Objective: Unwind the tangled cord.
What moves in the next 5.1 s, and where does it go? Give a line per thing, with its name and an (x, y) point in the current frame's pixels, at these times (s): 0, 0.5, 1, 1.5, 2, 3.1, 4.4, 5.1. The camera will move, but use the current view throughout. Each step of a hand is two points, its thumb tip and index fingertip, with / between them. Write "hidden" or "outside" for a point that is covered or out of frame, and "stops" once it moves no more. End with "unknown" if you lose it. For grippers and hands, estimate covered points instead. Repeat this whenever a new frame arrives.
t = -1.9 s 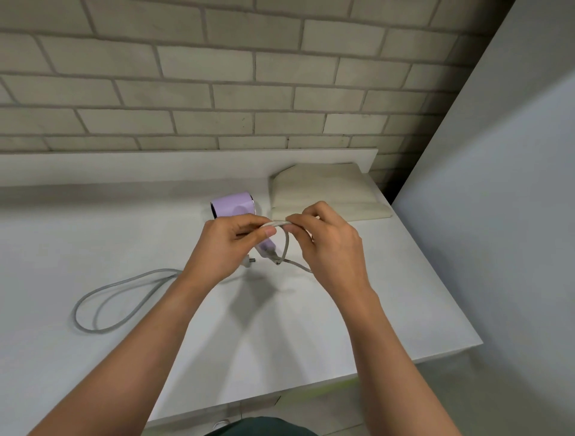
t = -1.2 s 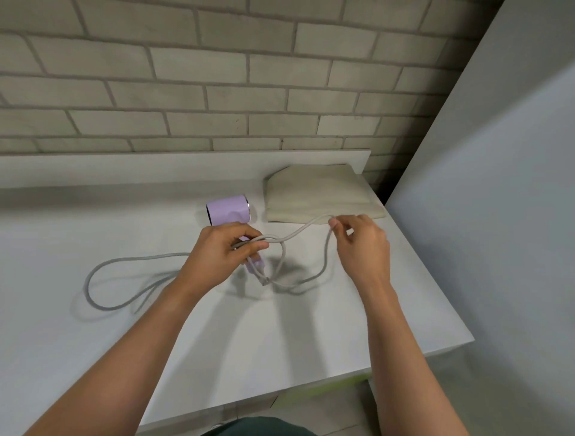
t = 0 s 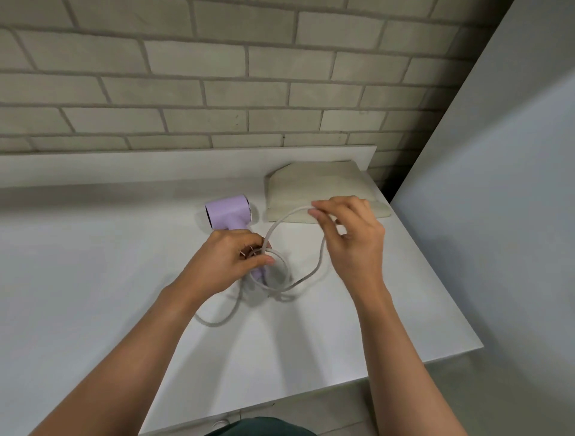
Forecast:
gray power cord with plug: (279, 252) (275, 254) (268, 252) (273, 251) (268, 239) (271, 242) (306, 262) (318, 252)
left hand: (273, 254)/(263, 263) (269, 245)/(268, 251) (254, 253)/(259, 245) (265, 244)/(262, 253) (255, 237)/(257, 232) (256, 235)/(256, 245) (241, 214)/(257, 240) (271, 265)/(283, 262)
right hand: (318, 207)/(318, 203) (280, 241)/(267, 221) (329, 181)/(325, 174) (271, 241)/(263, 233) (328, 174)/(325, 169) (318, 189)/(310, 185) (336, 195)/(329, 192) (321, 266)/(315, 263)

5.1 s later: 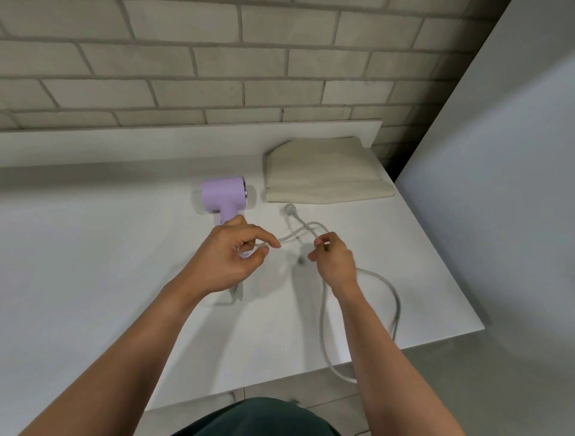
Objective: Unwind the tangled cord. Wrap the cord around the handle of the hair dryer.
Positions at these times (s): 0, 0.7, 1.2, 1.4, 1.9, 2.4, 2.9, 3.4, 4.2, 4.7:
gray power cord with plug: (316, 234) (329, 230) (353, 245) (353, 241) (341, 217) (348, 217) (359, 275) (317, 266) (332, 215) (338, 209)
left hand: (267, 248)/(279, 245) (247, 231)/(269, 229) (262, 239)/(281, 243) (270, 244)/(287, 250) (288, 262)/(306, 266) (308, 279)/(326, 263) (302, 298)/(302, 293) (290, 316)/(286, 318) (236, 226)/(253, 218) (225, 233)/(238, 227)
right hand: (321, 248)/(315, 245) (332, 248)/(324, 247) (418, 289)/(429, 282) (405, 267)/(402, 264) (367, 231)/(360, 216) (290, 231)/(293, 230) (367, 256)/(364, 253) (298, 311)/(301, 295) (273, 286)/(278, 276) (263, 257)/(268, 240)

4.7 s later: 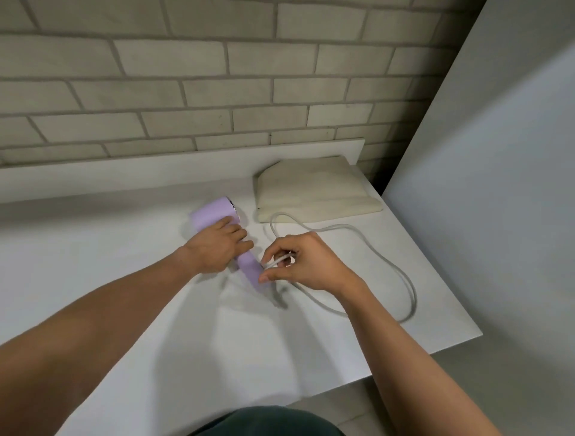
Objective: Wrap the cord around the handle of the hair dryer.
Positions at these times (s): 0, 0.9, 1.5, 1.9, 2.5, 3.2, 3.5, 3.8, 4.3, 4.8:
purple hair dryer: (228, 234) (205, 234) (185, 217) (179, 250) (201, 254) (161, 224) (176, 240) (190, 243) (203, 245) (196, 245)
gray power cord with plug: (332, 228) (297, 266) (295, 248) (314, 305) (320, 277) (278, 273) (283, 279) (276, 270) (283, 278) (275, 252)
left hand: (220, 257)/(234, 251) (254, 242)/(252, 215) (230, 221)/(265, 185) (221, 248)/(254, 221) (232, 255)/(285, 226) (206, 220)/(234, 181) (215, 236)/(248, 211) (221, 243)/(250, 225) (230, 248)/(274, 226) (234, 243)/(263, 213)
right hand: (262, 280)/(267, 263) (270, 256)/(269, 220) (281, 245)/(278, 246) (268, 244)/(266, 247) (281, 210)/(283, 213) (262, 283)/(246, 260) (264, 225)/(259, 226) (265, 220)/(267, 219) (276, 234)/(274, 236) (259, 275)/(260, 205)

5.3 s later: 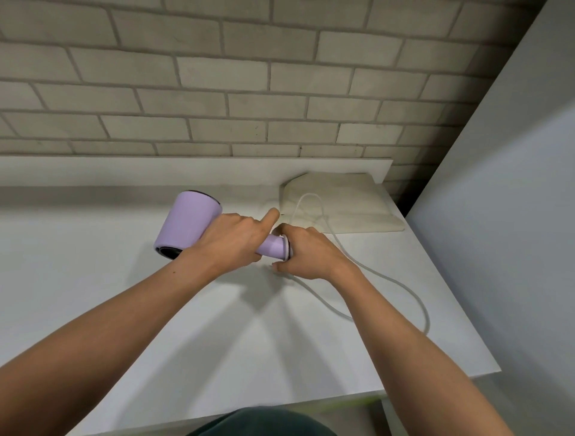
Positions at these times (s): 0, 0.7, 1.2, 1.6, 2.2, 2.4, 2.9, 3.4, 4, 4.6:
purple hair dryer: (226, 236) (245, 235) (260, 234) (253, 200) (235, 195) (236, 208) (254, 228) (243, 193) (257, 219) (260, 209)
gray power cord with plug: (289, 250) (299, 258) (320, 263) (308, 238) (291, 233) (292, 224) (314, 251) (300, 192) (307, 237) (322, 228)
left hand: (253, 239)/(265, 217) (235, 217)/(223, 215) (236, 212)/(236, 213) (232, 184)/(226, 187) (219, 179)/(194, 178) (222, 193)/(195, 181) (230, 207)/(227, 197) (221, 178)/(209, 182) (241, 208)/(221, 189) (227, 194)/(227, 182)
right hand: (278, 265)/(275, 238) (277, 284)/(287, 249) (314, 241)/(300, 231) (302, 247)/(299, 259) (296, 252)/(284, 247) (319, 211)/(315, 217) (328, 189)/(326, 189) (298, 246)/(284, 236) (339, 185)/(338, 183) (307, 207)/(311, 198)

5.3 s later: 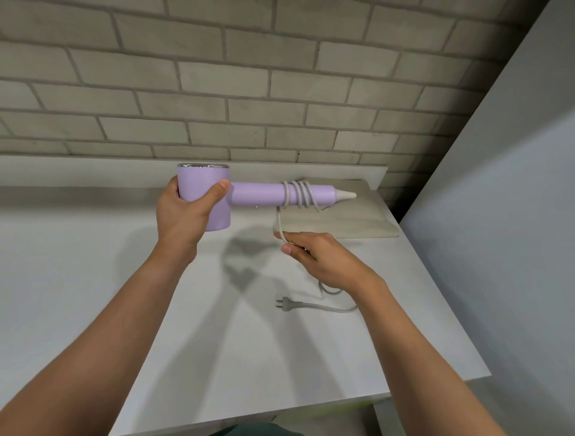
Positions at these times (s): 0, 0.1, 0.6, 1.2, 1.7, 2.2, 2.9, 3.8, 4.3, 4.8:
purple hair dryer: (243, 194) (240, 197) (250, 207) (264, 230) (273, 217) (244, 182) (253, 203) (268, 199) (235, 190) (260, 236)
gray power cord with plug: (298, 195) (295, 197) (290, 211) (312, 251) (322, 234) (293, 179) (296, 213) (315, 212) (279, 190) (292, 252)
left hand: (223, 179)/(207, 178) (224, 183)/(205, 183) (241, 200)/(209, 186) (249, 216)/(238, 201) (247, 203)/(243, 195) (222, 170)/(208, 169) (241, 194)/(214, 177) (232, 185)/(232, 177) (222, 180)/(193, 175) (253, 229)/(234, 195)
right hand: (289, 243)/(273, 243) (287, 246)/(281, 261) (307, 220)/(297, 217) (337, 197)/(335, 192) (321, 208)/(314, 197) (286, 243)/(273, 230) (318, 191)/(312, 194) (302, 217)/(296, 213) (290, 246)/(280, 248) (323, 204)/(318, 204)

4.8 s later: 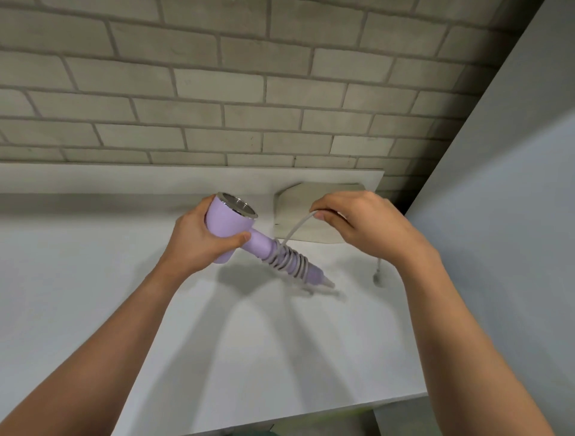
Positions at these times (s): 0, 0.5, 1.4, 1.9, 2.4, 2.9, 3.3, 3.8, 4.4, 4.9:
purple hair dryer: (256, 243) (262, 251) (237, 212) (254, 250) (270, 232) (250, 219) (260, 240) (263, 236) (266, 234) (285, 240)
gray power cord with plug: (287, 259) (302, 285) (270, 217) (290, 278) (312, 249) (285, 227) (289, 257) (284, 248) (280, 243) (292, 288)
left hand: (248, 235)/(230, 202) (246, 240)/(245, 211) (228, 204)/(197, 187) (244, 237)/(241, 209) (251, 221)/(246, 200) (242, 204)/(217, 194) (258, 226)/(235, 209) (265, 222)/(245, 211) (274, 224)/(251, 202) (242, 189)/(242, 197)
right hand: (319, 210)/(313, 210) (315, 211)/(314, 210) (281, 259)/(275, 263) (320, 202)/(308, 196) (309, 242)/(291, 227) (272, 279)/(271, 279) (281, 220)/(288, 197) (281, 212)/(276, 214) (267, 258)/(275, 227) (273, 259)/(281, 251)

